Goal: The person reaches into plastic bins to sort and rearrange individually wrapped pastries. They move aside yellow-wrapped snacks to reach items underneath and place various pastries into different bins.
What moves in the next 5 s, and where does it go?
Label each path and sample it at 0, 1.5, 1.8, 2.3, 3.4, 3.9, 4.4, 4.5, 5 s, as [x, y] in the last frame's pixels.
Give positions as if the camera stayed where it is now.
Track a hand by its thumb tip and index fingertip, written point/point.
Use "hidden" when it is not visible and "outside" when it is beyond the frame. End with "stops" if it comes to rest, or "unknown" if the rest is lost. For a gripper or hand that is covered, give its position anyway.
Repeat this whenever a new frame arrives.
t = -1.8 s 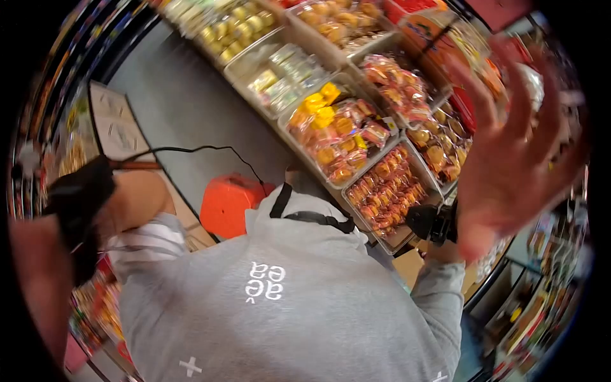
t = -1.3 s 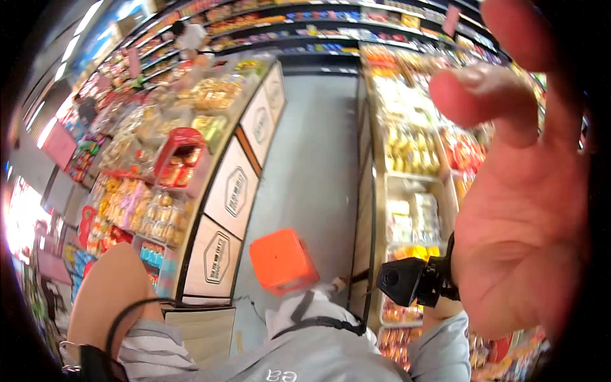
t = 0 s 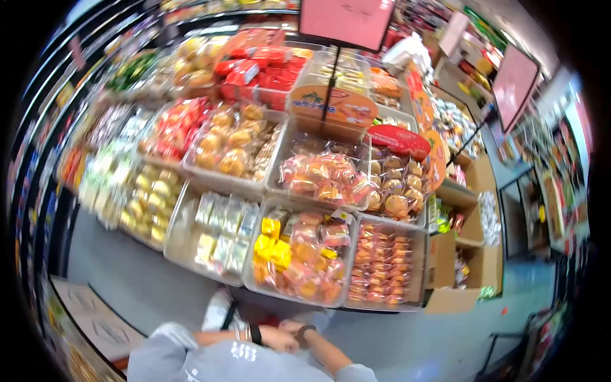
left hand: [291, 351]/[292, 350] [306, 324]/[307, 322] [300, 315]/[301, 313] [224, 307]/[226, 307] [252, 361]/[253, 365] outside [163, 320]/[159, 318] [175, 308]/[172, 307] [305, 316]/[303, 311]
right hand: [280, 327]/[279, 329] [311, 309]/[312, 303] [310, 309]/[311, 302] [342, 324]/[344, 317] [336, 332]/[336, 330] [365, 332]/[370, 333] [357, 337]/[362, 337] [357, 340]/[363, 340] [354, 306]/[352, 302]

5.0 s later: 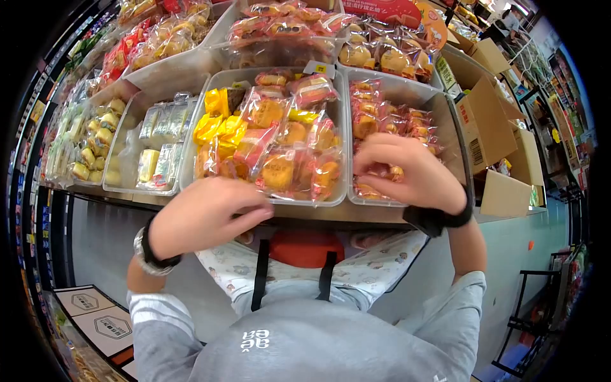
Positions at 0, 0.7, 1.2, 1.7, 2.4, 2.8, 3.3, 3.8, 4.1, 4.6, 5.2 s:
round pastry in pink and clear wrapper: hidden [393, 106] [374, 121] [370, 131] [371, 124] stops
round pastry in pink and clear wrapper: hidden [330, 137] [330, 137] [330, 137] [330, 137] [330, 137] [389, 118] [378, 137] [376, 134] [376, 134] [366, 125]
left hand: [264, 213]/[262, 207] [378, 117]/[376, 92] [360, 121]/[357, 113] [358, 128]/[355, 115] [334, 103]/[339, 94] [321, 128]/[318, 118] [368, 109]/[368, 100] [360, 140]/[368, 137] [358, 143]/[363, 134] [363, 143]/[366, 131] [315, 157]/[306, 143]
right hand: [369, 179]/[363, 167] [405, 113]/[413, 104] [384, 135]/[392, 128] [385, 138]/[397, 131] [388, 130]/[408, 131] [384, 124]/[396, 124] [411, 123]/[417, 117] [390, 151]/[391, 141] [387, 149]/[391, 141] [384, 153]/[392, 142] [380, 109]/[394, 119]

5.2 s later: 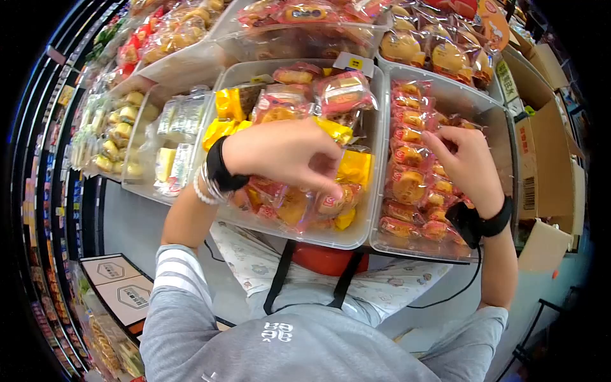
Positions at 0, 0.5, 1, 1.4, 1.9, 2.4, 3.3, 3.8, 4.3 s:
round pastry in pink and clear wrapper: [335, 200] [341, 181] [420, 212] [415, 189] [412, 182] [414, 182] [406, 199] stops
round pastry in pink and clear wrapper: [292, 204] [292, 204] [292, 204] hidden hidden hidden [337, 166] [364, 193] [401, 165]
left hand: [331, 196]/[324, 172] [323, 177]/[309, 163] [401, 192]/[391, 177] [387, 190]/[396, 182] [389, 186]/[391, 179] [391, 184]/[395, 177] [329, 138]/[320, 128] [361, 160]/[356, 149] [377, 147]/[370, 113]
right hand: [427, 134]/[443, 146] [411, 176]/[409, 151] [458, 215]/[462, 204] [438, 201]/[438, 194] [430, 196]/[431, 184] [429, 196]/[433, 181] [418, 149]/[427, 150] [397, 181]/[381, 146] [417, 180]/[429, 149]

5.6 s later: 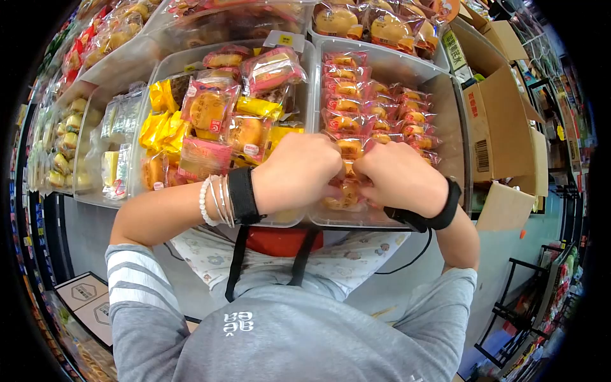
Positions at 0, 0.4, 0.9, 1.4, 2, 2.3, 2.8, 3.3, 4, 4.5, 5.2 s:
round pastry in pink and clear wrapper: [209, 109] [209, 109] [209, 109] [206, 121] [340, 4] [456, 36] [401, 75] [395, 81] [395, 82] [405, 100] [405, 100]
round pastry in pink and clear wrapper: [248, 135] [248, 135] [248, 135] [248, 135] [248, 135] [248, 135] [248, 135] [248, 135] [248, 135] [252, 134] [421, 64]
left hand: [329, 190]/[331, 175] [339, 186]/[342, 166] [192, 84]/[195, 66] [214, 110]/[212, 89] outside [422, 17]/[414, 17] [378, 60]/[376, 51] [374, 56]/[373, 50] [271, 65]/[282, 54] [252, 151]/[261, 106] [419, 73]/[412, 40]
right hand: [365, 187]/[373, 173] [359, 185]/[370, 167] [347, 127]/[361, 132] [355, 114]/[365, 125] [385, 132]/[373, 49] [455, 55]/[452, 34] [405, 74]/[410, 66] [393, 70]/[403, 73] [392, 77]/[403, 89] [398, 64]/[405, 67] [436, 63]/[441, 64]

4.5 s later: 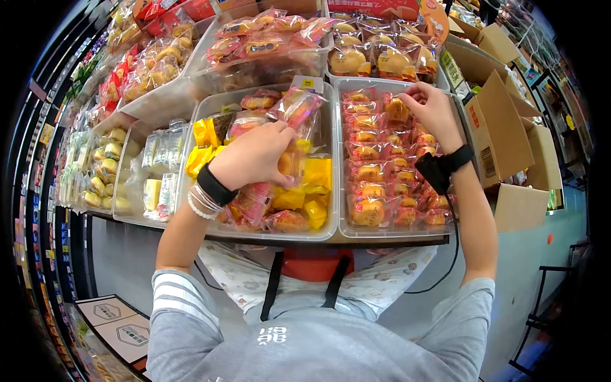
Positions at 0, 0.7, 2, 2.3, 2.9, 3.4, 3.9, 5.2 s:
round pastry in pink and clear wrapper: [287, 164] [417, 90] [400, 104] stops
round pastry in pink and clear wrapper: [298, 106] [298, 106] [298, 106] [298, 106] [298, 106] [302, 101] [340, 118] [407, 141]
left hand: [289, 178]/[294, 140] [417, 98]/[407, 71] [382, 103]/[382, 100] [385, 99]/[383, 94] [264, 122]/[262, 106] [299, 111]/[288, 89] [328, 98]/[345, 96] [392, 129]/[387, 127]
right hand: [401, 93]/[409, 95] [429, 87]/[434, 86] [402, 121]/[410, 110] [403, 120]/[409, 106] [402, 97]/[409, 90] [396, 98]/[401, 96] [394, 110]/[386, 110] [420, 143]/[426, 141]

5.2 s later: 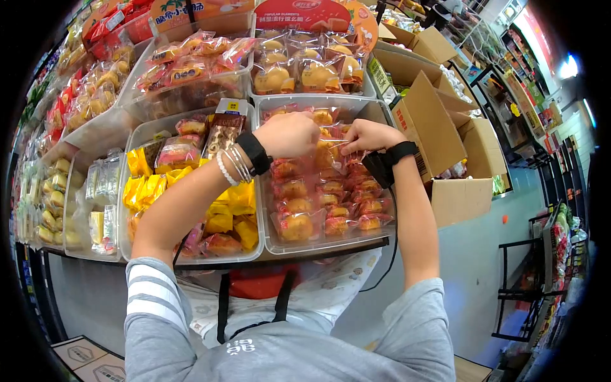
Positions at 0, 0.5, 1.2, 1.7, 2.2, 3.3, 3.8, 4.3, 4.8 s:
round pastry in pink and clear wrapper: [181, 223] [181, 223] [181, 223] [184, 229] [291, 164] [335, 168] [325, 159] stops
left hand: [312, 143]/[309, 141] [306, 149]/[307, 146] [236, 119]/[238, 104] [179, 233]/[176, 210] [281, 161]/[284, 148] [322, 157]/[322, 148] [314, 146]/[318, 138] [317, 152]/[321, 128] [314, 159]/[317, 117]
right hand: [345, 152]/[351, 149] [338, 151]/[344, 140] [325, 128]/[343, 128] [329, 111]/[339, 111] [300, 155]/[285, 137] [354, 155]/[351, 142] [337, 168]/[339, 150] [341, 152]/[335, 135] [337, 152]/[331, 125]

